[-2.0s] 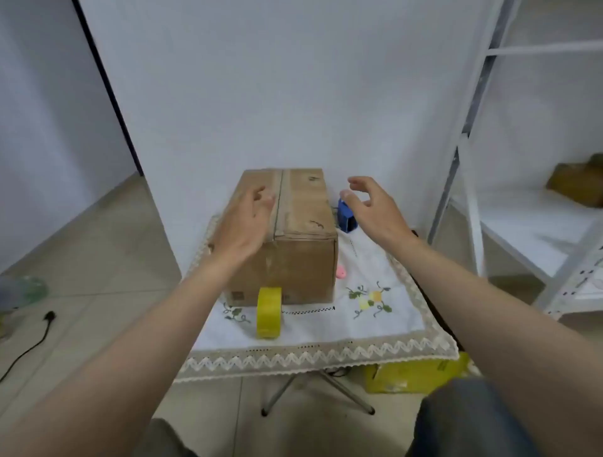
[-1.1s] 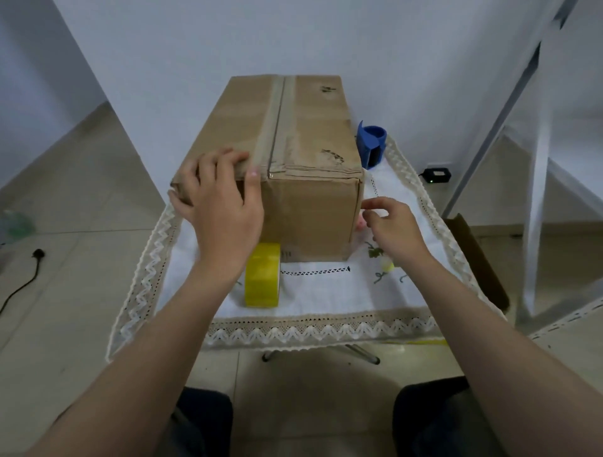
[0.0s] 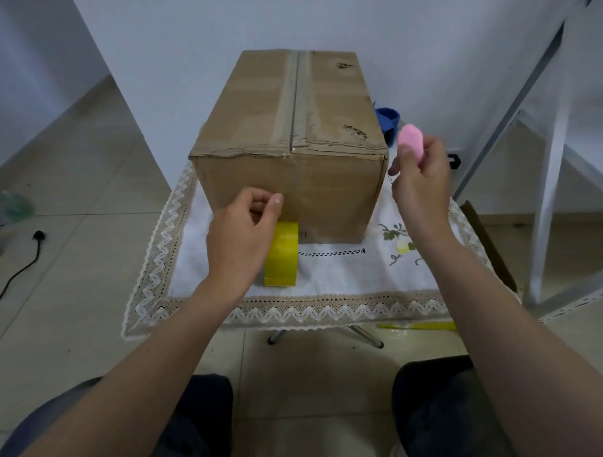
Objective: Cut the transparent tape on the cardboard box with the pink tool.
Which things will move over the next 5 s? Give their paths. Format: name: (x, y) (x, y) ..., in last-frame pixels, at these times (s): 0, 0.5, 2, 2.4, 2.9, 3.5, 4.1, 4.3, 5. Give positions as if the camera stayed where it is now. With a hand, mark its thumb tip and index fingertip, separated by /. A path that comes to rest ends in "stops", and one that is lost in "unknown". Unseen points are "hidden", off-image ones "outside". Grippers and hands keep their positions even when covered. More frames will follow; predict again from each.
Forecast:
yellow tape roll: (282, 253) (293, 257) (306, 253) (301, 254) (300, 254) (302, 258) (302, 259) (303, 258) (303, 253)
pink mini cutter: (410, 142) (360, 171) (345, 193) (337, 200) (343, 204) (313, 225) (302, 224) (304, 224) (340, 223)
transparent tape strip: (287, 181) (292, 182) (303, 183) stops
left hand: (276, 192)/(276, 202) (294, 204)/(299, 219) (307, 219)/(308, 216) (298, 225)/(305, 213) (300, 227)/(305, 214) (318, 240)/(298, 217) stops
right hand: (405, 146)/(403, 143) (355, 176)/(352, 164) (341, 199)/(338, 182) (338, 206)/(324, 189) (331, 200)/(344, 201) (302, 231)/(312, 224) (292, 225)/(301, 221) (295, 225)/(302, 221) (327, 223)/(341, 224)

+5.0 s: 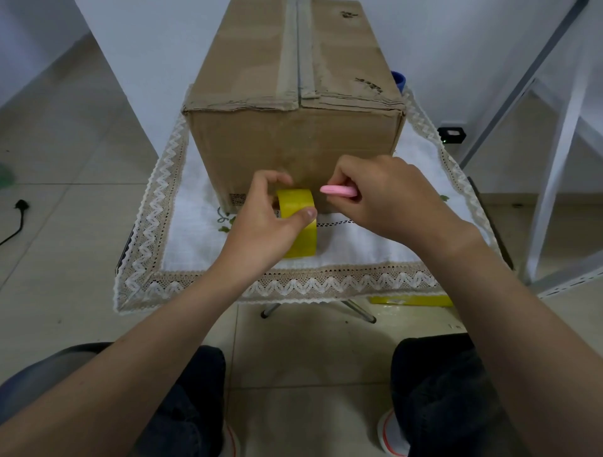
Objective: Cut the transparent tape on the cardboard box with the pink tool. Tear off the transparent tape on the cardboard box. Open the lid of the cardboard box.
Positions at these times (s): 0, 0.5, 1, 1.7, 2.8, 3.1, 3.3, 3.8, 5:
yellow tape roll: (298, 222) (305, 222) (309, 223) (381, 234) (410, 176) (422, 176) (431, 176) stops
pink mini cutter: (339, 190) (394, 196) hidden hidden (386, 204) stops
left hand: (317, 206)/(294, 182) (324, 206)/(293, 183) (335, 212)/(290, 180) (295, 173)/(299, 185) (289, 174)/(296, 192) (288, 179)/(296, 193) (288, 179)/(294, 194) (292, 177)/(298, 184) (292, 181)/(293, 188)
right hand: (324, 191)/(340, 192) (390, 204)/(393, 203) (338, 197)/(345, 227) (351, 207)/(376, 216) (403, 173)/(413, 163) (410, 128)/(420, 109) (388, 122)/(398, 94) (315, 101)/(315, 82) (285, 99)/(297, 108)

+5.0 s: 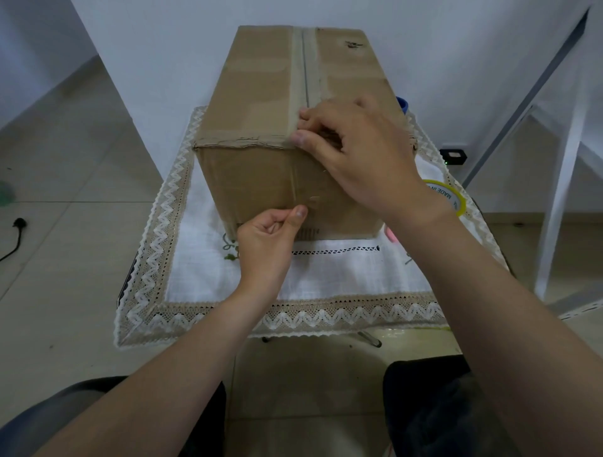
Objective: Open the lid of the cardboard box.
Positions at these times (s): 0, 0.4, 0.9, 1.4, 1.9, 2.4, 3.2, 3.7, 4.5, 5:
right hand: (296, 130)/(307, 137) (286, 138)/(308, 136) (282, 178)/(309, 124) (299, 150)/(312, 111) (310, 140)/(312, 123) (310, 172)/(313, 120) (317, 171)/(326, 118) (297, 146)/(324, 132) (297, 157)/(325, 128) (298, 181)/(327, 130)

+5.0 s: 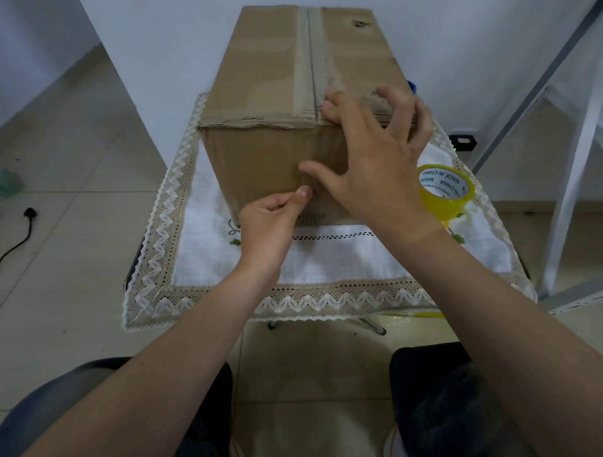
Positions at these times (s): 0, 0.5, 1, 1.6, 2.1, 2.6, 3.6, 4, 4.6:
right hand: (302, 164)/(332, 111) (305, 171)/(331, 115) (303, 172)/(333, 124) (313, 136)/(337, 122) (322, 151)/(340, 121) (317, 159)/(350, 120) (312, 152)/(353, 121) (296, 179)/(354, 123) (293, 165)/(354, 122)

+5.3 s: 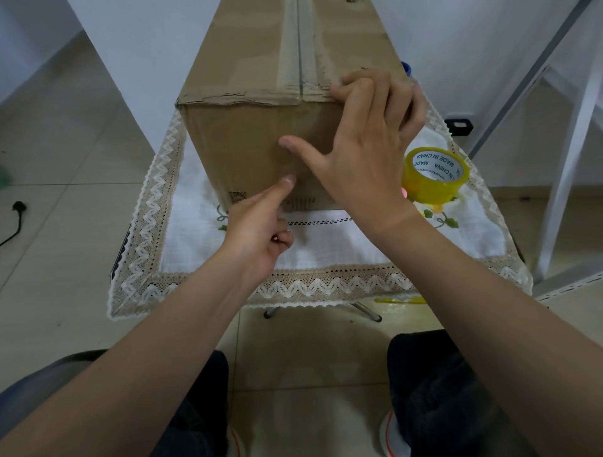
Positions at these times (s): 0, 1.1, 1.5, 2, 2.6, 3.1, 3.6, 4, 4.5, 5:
left hand: (296, 181)/(293, 186) (258, 147)/(236, 84) (265, 149)/(234, 90) (296, 154)/(260, 86) (296, 128)/(257, 88) (296, 90)/(257, 96) (302, 132)/(257, 98) (301, 168)/(255, 95) (302, 151)/(256, 96) (311, 118)/(262, 103)
right hand: (284, 133)/(347, 101) (277, 147)/(344, 93) (287, 176)/(337, 92) (297, 147)/(343, 94) (311, 128)/(341, 92) (307, 99)/(345, 97) (297, 142)/(341, 98) (300, 165)/(341, 100) (287, 123)/(338, 92) (294, 100)/(329, 98)

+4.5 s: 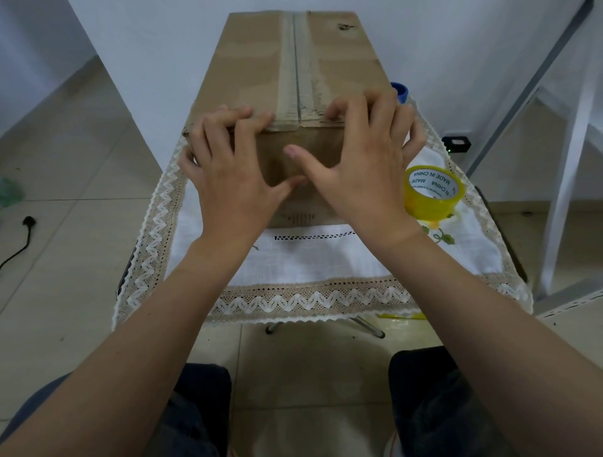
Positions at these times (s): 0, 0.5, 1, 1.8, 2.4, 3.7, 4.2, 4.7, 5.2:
left hand: (302, 172)/(258, 121) (310, 141)/(264, 127) (291, 120)/(270, 128) (306, 149)/(264, 123) (287, 144)/(267, 120) (294, 128)/(287, 105) (297, 182)/(272, 109) (286, 184)/(264, 105) (336, 163)/(328, 145)
right hand: (287, 147)/(335, 117) (294, 126)/(327, 123) (309, 118)/(319, 121) (293, 137)/(323, 112) (310, 138)/(324, 113) (305, 121)/(308, 103) (308, 179)/(324, 104) (325, 177)/(336, 98) (415, 170)/(420, 140)

